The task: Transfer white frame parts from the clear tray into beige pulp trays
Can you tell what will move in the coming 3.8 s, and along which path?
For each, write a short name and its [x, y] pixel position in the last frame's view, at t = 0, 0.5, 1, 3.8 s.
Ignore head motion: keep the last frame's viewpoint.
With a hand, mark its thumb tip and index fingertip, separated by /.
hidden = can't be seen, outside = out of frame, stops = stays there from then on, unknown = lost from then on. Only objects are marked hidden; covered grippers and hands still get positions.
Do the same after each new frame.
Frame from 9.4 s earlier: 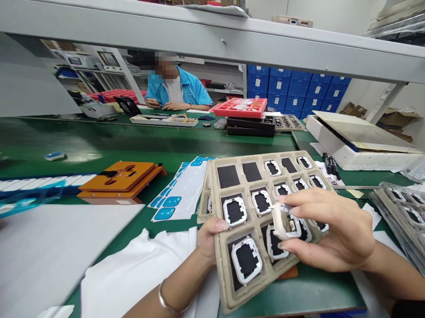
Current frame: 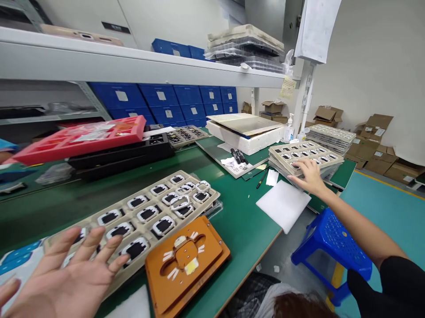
beige pulp tray with parts: [138, 221] [138, 221] [138, 221] [166, 220]
white plastic frame parts: [203, 186] [203, 186] [203, 186] [220, 185]
right hand: [293, 171]/[296, 165] [292, 178]/[295, 173] [297, 178]/[300, 174] [211, 184]/[211, 178]

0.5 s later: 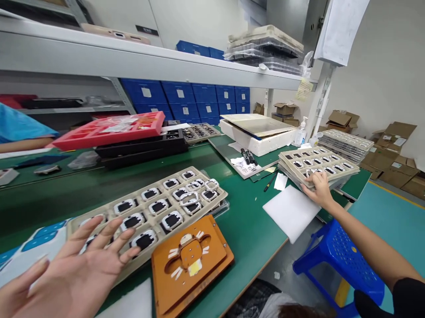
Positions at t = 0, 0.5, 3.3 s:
beige pulp tray with parts: [147, 212] [147, 212] [176, 213]
white plastic frame parts: [212, 185] [212, 185] [229, 184]
right hand: [303, 185]/[306, 180] [308, 185]/[312, 181] [221, 183]/[221, 176]

